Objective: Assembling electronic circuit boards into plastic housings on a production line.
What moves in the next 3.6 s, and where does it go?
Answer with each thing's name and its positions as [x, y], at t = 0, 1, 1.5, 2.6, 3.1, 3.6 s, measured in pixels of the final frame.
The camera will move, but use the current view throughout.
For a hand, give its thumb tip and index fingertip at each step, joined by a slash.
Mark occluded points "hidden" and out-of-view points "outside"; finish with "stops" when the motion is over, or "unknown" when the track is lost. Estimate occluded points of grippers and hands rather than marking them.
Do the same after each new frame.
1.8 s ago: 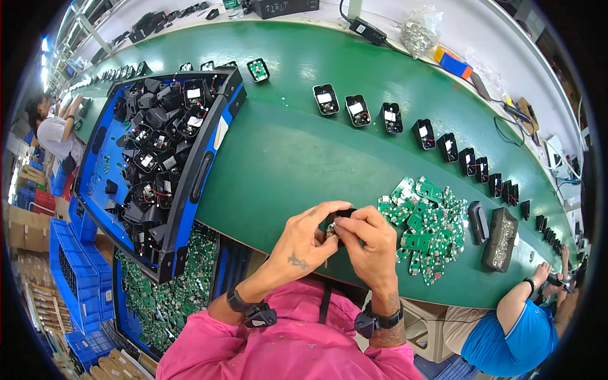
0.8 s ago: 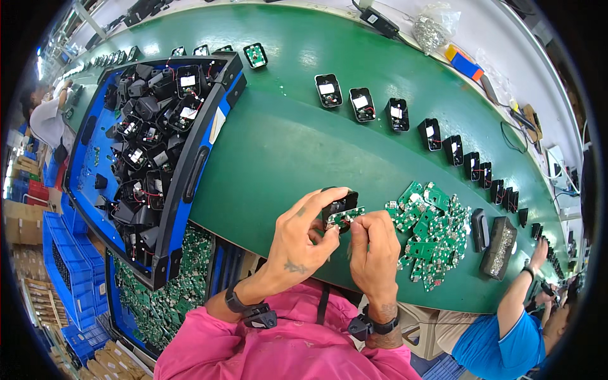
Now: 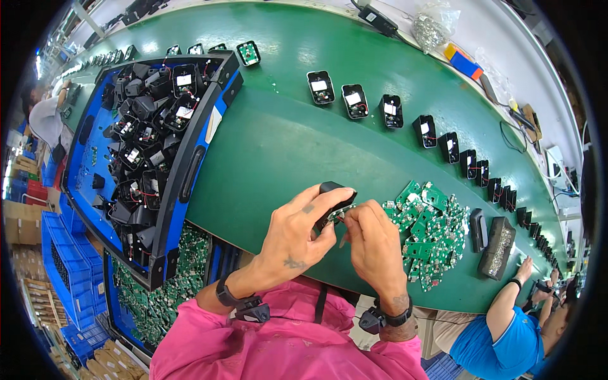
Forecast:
black plastic housing: [333, 201] [340, 200] [343, 212] [342, 204] [341, 207] [267, 66]
green circuit board: [340, 213] [349, 229] [345, 220] [339, 208] [340, 208] [267, 64]
left hand: [326, 225]/[348, 190] [339, 227]/[351, 188] [334, 223]/[347, 192] [333, 207]/[345, 186] [333, 209]/[342, 185] [259, 67]/[259, 58]
right hand: [345, 224]/[349, 220] [360, 231]/[356, 244] [355, 219]/[364, 232] [349, 208]/[356, 185] [346, 205]/[349, 181] [318, 214]/[330, 190]

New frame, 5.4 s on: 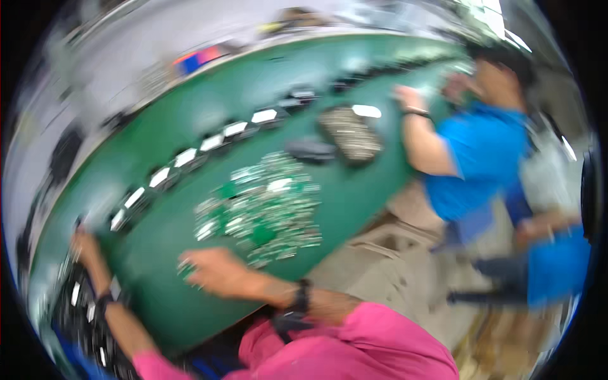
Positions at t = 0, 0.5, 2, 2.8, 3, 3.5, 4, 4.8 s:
black plastic housing: hidden [84, 232] [117, 318] [111, 323] [108, 328] [105, 334] [108, 336] [117, 318]
green circuit board: [185, 270] [205, 258] [185, 283] [183, 289] [184, 293] [189, 300] [186, 303] [183, 285]
left hand: [94, 221]/[91, 217] [95, 220]/[83, 232] [192, 298]/[163, 266] [188, 302]/[157, 272] [190, 306]/[158, 273] [192, 309]/[160, 270] [191, 312]/[159, 274] [188, 295]/[160, 268]
right hand: [199, 273]/[193, 255] [208, 263]/[205, 253] [189, 273]/[186, 258] [194, 291]/[192, 288] [197, 296]/[194, 293] [204, 297]/[203, 293] [200, 302]/[198, 297] [192, 276]/[198, 274]

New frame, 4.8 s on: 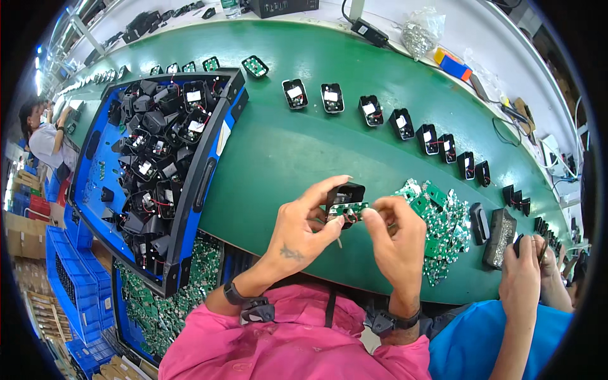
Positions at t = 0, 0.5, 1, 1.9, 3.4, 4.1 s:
black plastic housing: [345, 199] [352, 208] [364, 207] [363, 208] [312, 51] [271, 59]
green circuit board: [347, 211] [351, 225] [356, 233] [363, 211] [312, 49] [271, 58]
black plastic housing: [295, 93] [295, 93] [295, 93] [295, 93] [295, 93] [268, 128]
left hand: [340, 222]/[344, 176] [353, 240]/[349, 189] [354, 228]/[359, 192] [350, 214]/[358, 185] [285, 112]/[262, 75] [281, 141]/[260, 108]
right hand: [365, 215]/[368, 217] [364, 227]/[365, 221] [359, 230]/[366, 237] [366, 211]/[374, 225] [312, 53]/[313, 61] [384, 118]/[382, 110]

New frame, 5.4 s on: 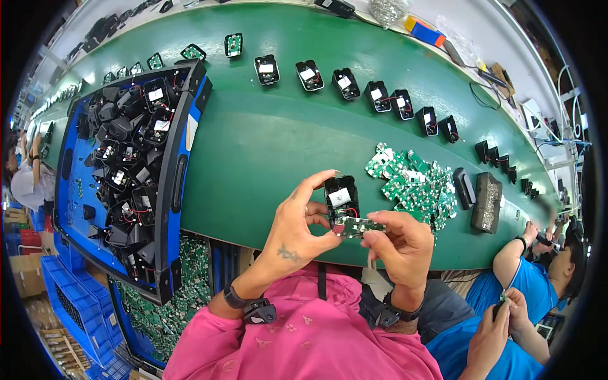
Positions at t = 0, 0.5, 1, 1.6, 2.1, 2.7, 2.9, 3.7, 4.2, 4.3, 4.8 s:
black plastic housing: [341, 198] [345, 204] [350, 203] [351, 207] [344, 191] [350, 196] [345, 194] [340, 196] [351, 192] [347, 194] [345, 195]
green circuit board: [359, 227] [362, 220] [345, 213] [345, 215] [346, 209] [357, 213] [352, 207] [349, 213] [350, 207] [349, 202] [345, 195]
left hand: [344, 231]/[332, 173] [348, 237]/[338, 179] [343, 219]/[347, 184] [341, 226]/[351, 193] [334, 217]/[342, 181] [335, 228]/[365, 195] [332, 220]/[358, 191] [335, 216]/[343, 180] [335, 209]/[344, 176] [338, 214]/[343, 177] [334, 199]/[335, 173]
right hand: [367, 234]/[369, 216] [369, 227]/[371, 211] [357, 222]/[361, 205] [350, 228]/[348, 217] [352, 223]/[355, 219] [354, 228]/[355, 229] [348, 221]/[351, 223] [354, 213]/[354, 223] [355, 207]/[359, 213] [355, 202]/[360, 208] [345, 194]/[349, 171]

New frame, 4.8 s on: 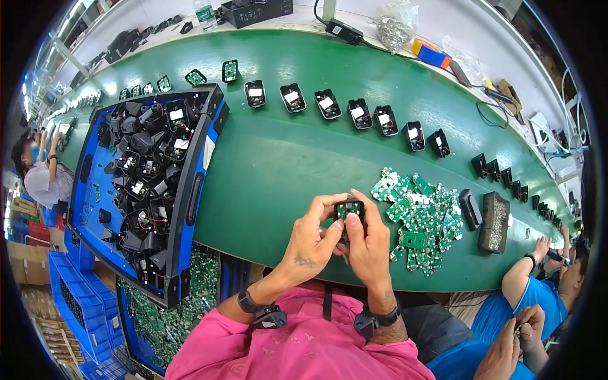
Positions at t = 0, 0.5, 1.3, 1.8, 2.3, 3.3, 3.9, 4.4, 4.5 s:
black plastic housing: [349, 216] [321, 184] [251, 71] [238, 71] stops
green circuit board: [349, 216] [320, 184] [251, 70] [238, 70] stops
black plastic housing: [255, 93] [255, 93] [255, 93] [315, 161] [309, 224] [331, 269] [342, 239] [326, 232] [330, 230]
green circuit board: hidden hidden hidden hidden hidden [350, 262] [335, 248] [360, 236] [340, 243]
left hand: [339, 220]/[340, 195] [317, 188]/[321, 162] [265, 127]/[243, 94] [318, 184]/[309, 141] [323, 244]/[307, 200] [328, 291]/[351, 242] [337, 253]/[344, 222] [322, 259]/[324, 209] [328, 252]/[328, 207]
right hand: [350, 215]/[354, 194] [333, 183]/[327, 166] [260, 74]/[265, 76] [349, 176]/[360, 166] [374, 206]/[396, 187] [359, 291]/[338, 240] [341, 260]/[342, 220] [378, 238]/[370, 245] [355, 246]/[348, 253]

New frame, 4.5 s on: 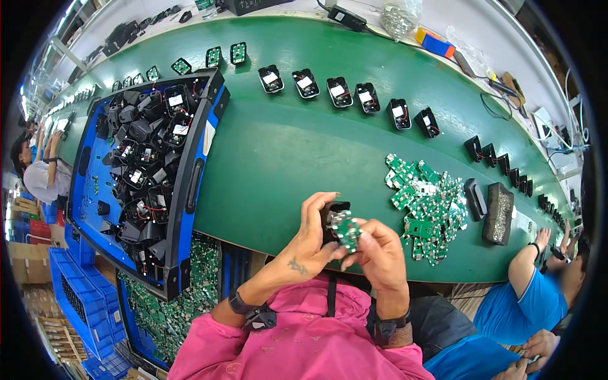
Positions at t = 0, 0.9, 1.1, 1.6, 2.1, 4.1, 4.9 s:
black plastic housing: [335, 218] [334, 221] [333, 219] [334, 216] [334, 212] [343, 219] [347, 209]
green circuit board: [346, 231] [341, 238] [345, 237] [341, 239] [334, 222] [357, 222] [346, 223]
left hand: [333, 241]/[333, 194] [327, 241]/[336, 202] [325, 239]/[335, 200] [328, 237]/[335, 196] [330, 229]/[330, 192] [345, 242]/[342, 195] [343, 222]/[343, 187]
right hand: [361, 233]/[354, 241] [357, 232]/[361, 243] [362, 231]/[365, 242] [356, 235]/[362, 244] [346, 228]/[342, 223] [365, 224]/[363, 220] [351, 216]/[358, 222]

